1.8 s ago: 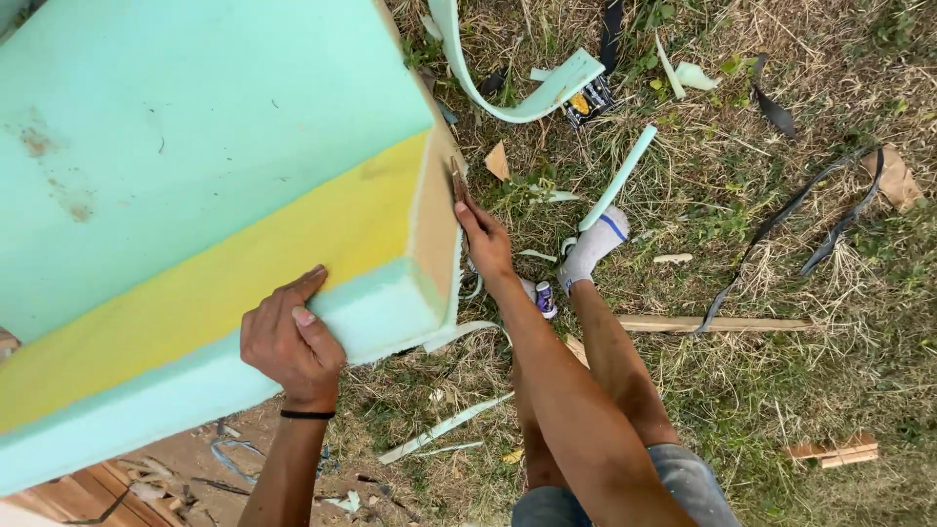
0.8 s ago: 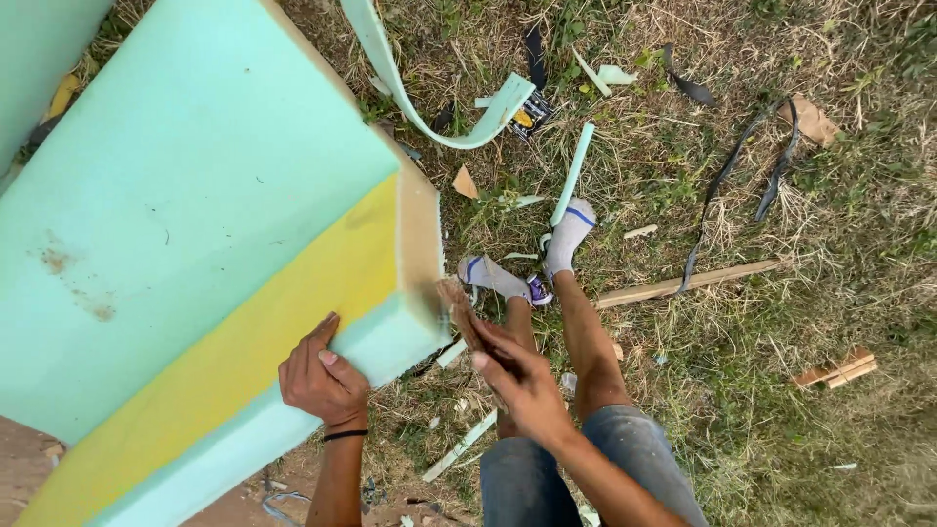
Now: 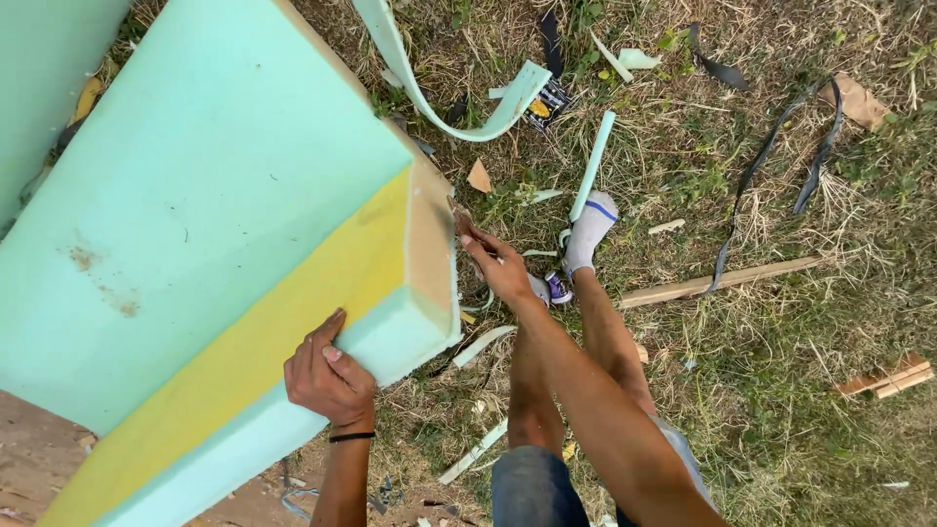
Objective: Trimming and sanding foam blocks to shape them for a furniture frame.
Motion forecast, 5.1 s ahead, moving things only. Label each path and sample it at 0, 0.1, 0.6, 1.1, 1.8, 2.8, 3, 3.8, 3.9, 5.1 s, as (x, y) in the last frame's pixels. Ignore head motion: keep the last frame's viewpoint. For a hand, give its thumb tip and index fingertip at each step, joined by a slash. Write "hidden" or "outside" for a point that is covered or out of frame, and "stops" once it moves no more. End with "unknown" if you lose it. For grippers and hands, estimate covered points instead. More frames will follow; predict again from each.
brown wooden sanding block: (467, 230) (452, 219) (487, 361) (487, 376) (483, 370) (457, 230) (467, 295) (479, 345) (486, 406) (401, 447)
left hand: (329, 342)/(342, 312) (330, 343)/(344, 313) (367, 415)/(361, 405) (426, 371)/(444, 344) (429, 366)/(444, 339) (438, 347)/(456, 346) (437, 352)/(456, 351) (444, 345)/(462, 351) (444, 351)/(465, 349) (365, 426)/(382, 376)
right hand: (467, 245)/(471, 234) (452, 234)/(461, 224) (493, 394)/(487, 342) (488, 407)/(481, 353) (493, 393)/(486, 343) (460, 245)/(466, 232) (474, 320)/(471, 285) (496, 384)/(483, 333) (510, 465)/(485, 401) (515, 262)/(537, 285)

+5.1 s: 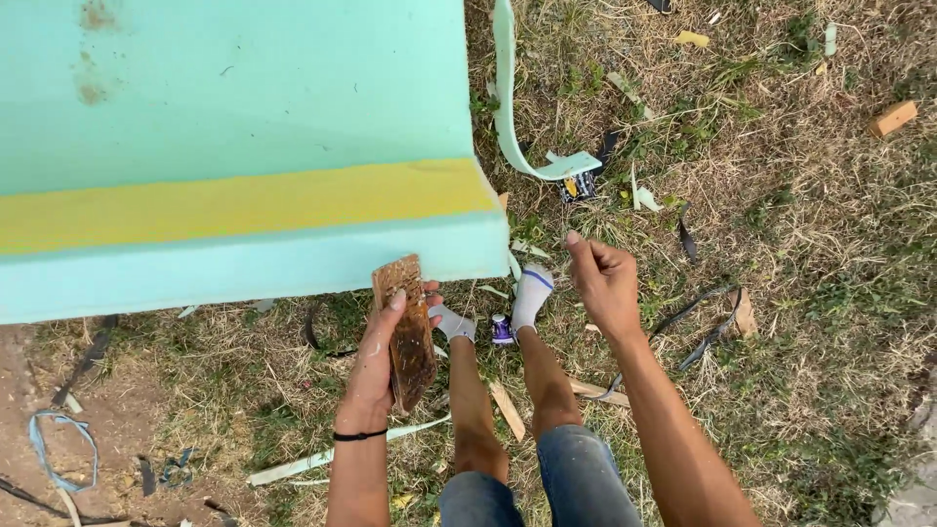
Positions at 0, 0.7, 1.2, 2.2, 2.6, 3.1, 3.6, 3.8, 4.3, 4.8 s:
brown wooden sanding block: (406, 332) (464, 371) (391, 345) (595, 250) (510, 337) (571, 328) (557, 359) (508, 376) (480, 333) (508, 257)
left hand: (400, 291)/(416, 270) (434, 353)/(449, 318) (365, 331)/(375, 303) (392, 265)/(300, 223) (393, 264)/(294, 225) (486, 293)/(475, 237) (493, 217)/(506, 235) (508, 268)/(507, 228) (510, 213)/(505, 188) (472, 233)/(465, 208)
right hand: (570, 245)/(568, 273) (514, 354)/(499, 331) (446, 345)/(442, 313) (584, 297)/(597, 246) (512, 375)/(530, 314) (553, 375)/(573, 329) (550, 371)/(558, 350) (503, 386)/(514, 367) (460, 352)/(485, 328) (489, 291)/(507, 259)

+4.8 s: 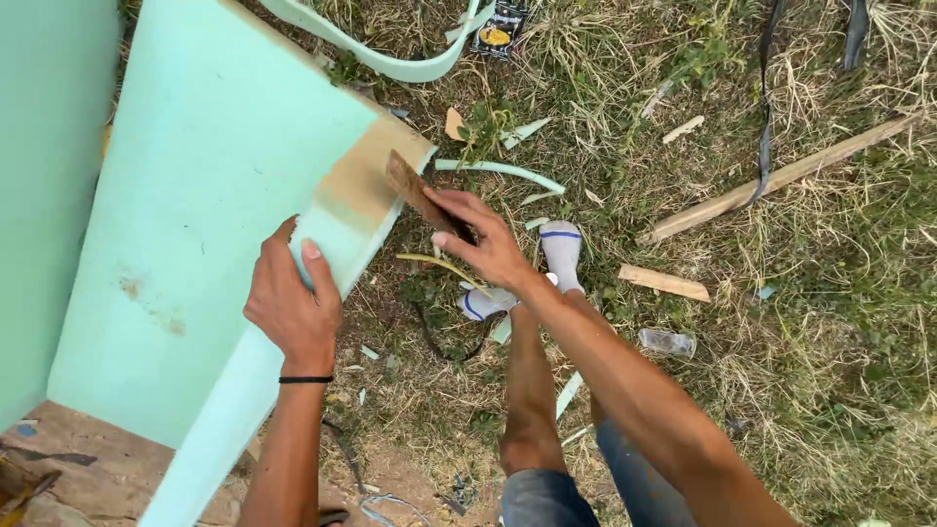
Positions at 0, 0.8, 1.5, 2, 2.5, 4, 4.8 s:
brown wooden sanding block: (425, 198) (461, 190) (503, 250) (353, 274) outside outside outside
left hand: (306, 239)/(292, 219) (303, 232)/(288, 214) (242, 398)/(201, 375) outside outside outside (178, 522)/(205, 488)
right hand: (436, 247)/(429, 199) (459, 222)/(460, 188) (505, 264)/(512, 237) (290, 256)/(290, 211) outside outside outside

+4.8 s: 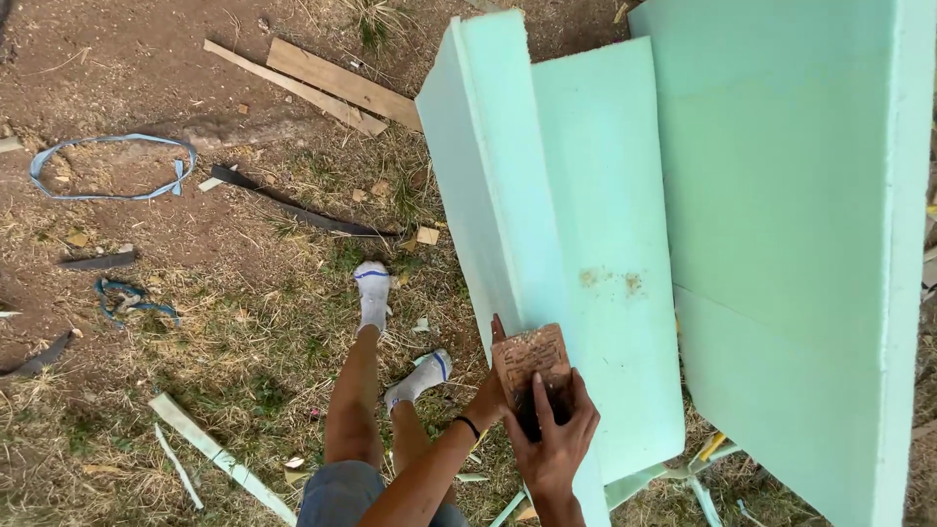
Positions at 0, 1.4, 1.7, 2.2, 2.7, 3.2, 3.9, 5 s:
brown wooden sanding block: (536, 378) (564, 514) (545, 359) outside (565, 471) (567, 449) (576, 500) outside
left hand: (528, 370)/(504, 329) (535, 456)/(520, 414) (529, 474)/(525, 436) (541, 463)/(523, 422) (525, 503)/(539, 477) (549, 516)/(554, 481) (502, 482)/(507, 466) outside
right hand: (500, 397)/(532, 362) outside/(565, 501) (515, 394)/(554, 369) outside (539, 503)/(571, 481) (544, 486)/(581, 469) (553, 526)/(591, 513) outside

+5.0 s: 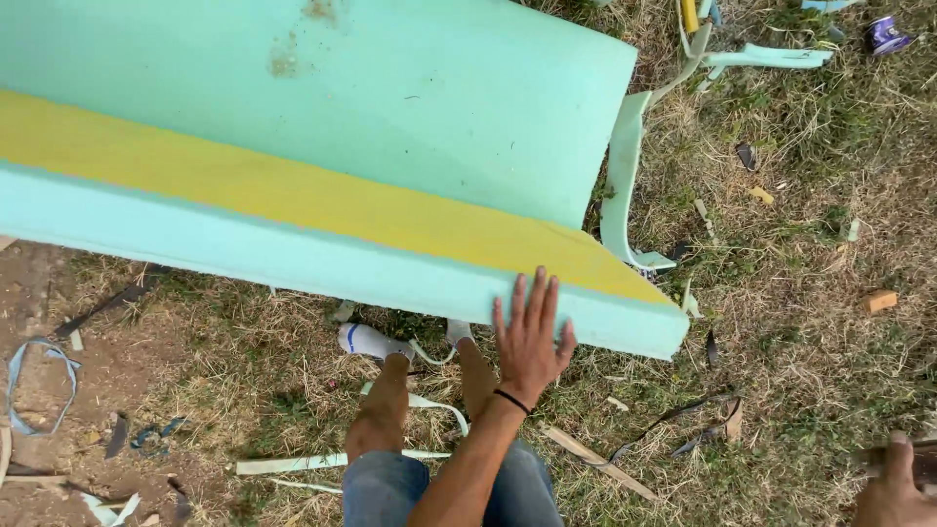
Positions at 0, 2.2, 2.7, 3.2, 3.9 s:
brown wooden sanding block: (908, 463) hidden hidden (203, 92) outside
left hand: (567, 321)/(549, 277) outside outside outside outside

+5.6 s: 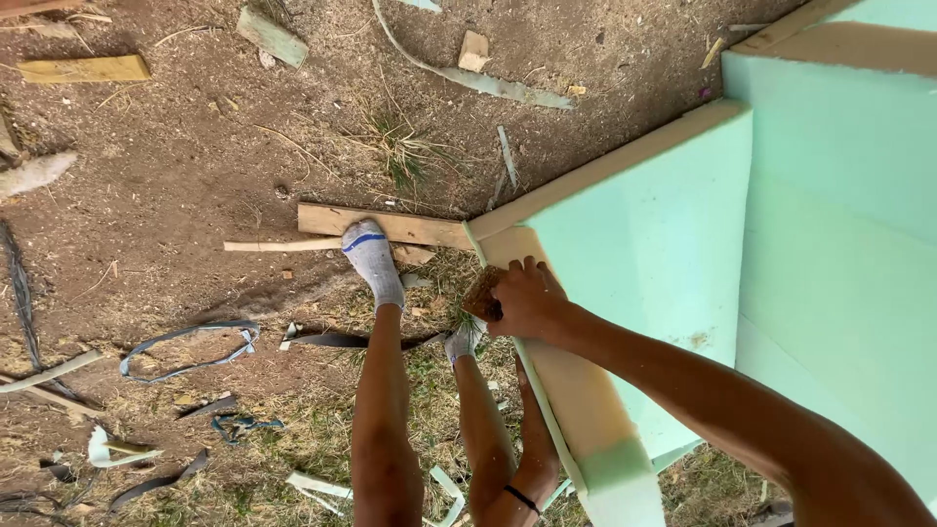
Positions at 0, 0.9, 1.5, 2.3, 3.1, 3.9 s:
brown wooden sanding block: (490, 294) (509, 342) (510, 351) (526, 408) outside outside
right hand: (495, 332)/(511, 305) (506, 381)/(522, 357) (503, 401)/(534, 368) (524, 462)/(548, 413) outside/(573, 519) outside

